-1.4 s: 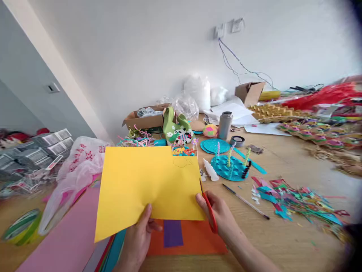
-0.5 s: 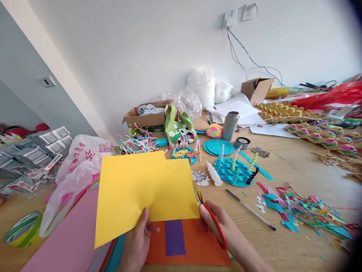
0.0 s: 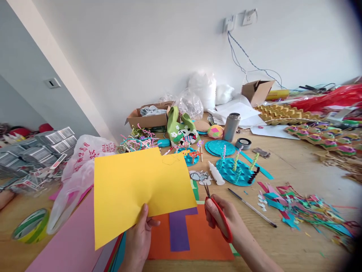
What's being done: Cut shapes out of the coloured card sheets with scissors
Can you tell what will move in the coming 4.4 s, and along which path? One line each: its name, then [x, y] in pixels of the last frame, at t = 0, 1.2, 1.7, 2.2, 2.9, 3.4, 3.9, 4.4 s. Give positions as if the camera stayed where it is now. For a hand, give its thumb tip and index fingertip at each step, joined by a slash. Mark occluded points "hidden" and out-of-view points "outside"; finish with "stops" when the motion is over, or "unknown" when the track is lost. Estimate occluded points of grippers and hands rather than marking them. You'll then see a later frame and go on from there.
yellow card sheet: [141, 187] [154, 190] [153, 190] [153, 190] [157, 192] stops
left hand: [150, 204]/[141, 194] [163, 210]/[151, 198] [161, 209]/[150, 197] [162, 209]/[149, 197] [164, 210]/[152, 198] stops

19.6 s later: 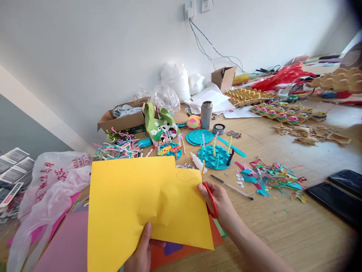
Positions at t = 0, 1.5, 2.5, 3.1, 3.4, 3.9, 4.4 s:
yellow card sheet: [147, 204] [113, 198] [116, 201] stops
red-handled scissors: [208, 192] [192, 216] [192, 218] [192, 217] stops
thin yellow card strip: [203, 168] [206, 190] stops
left hand: [151, 224]/[146, 213] [131, 217]/[125, 212] [134, 220]/[128, 212] stops
right hand: [192, 186]/[201, 195] [176, 217]/[188, 222] [175, 216]/[191, 221] stops

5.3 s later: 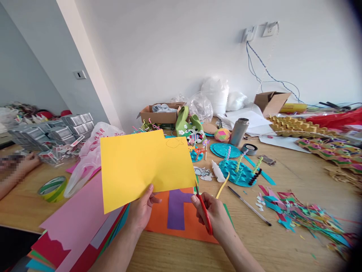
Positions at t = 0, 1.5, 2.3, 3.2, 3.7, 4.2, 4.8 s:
yellow card sheet: [146, 166] [148, 167] [150, 168] [151, 169] stops

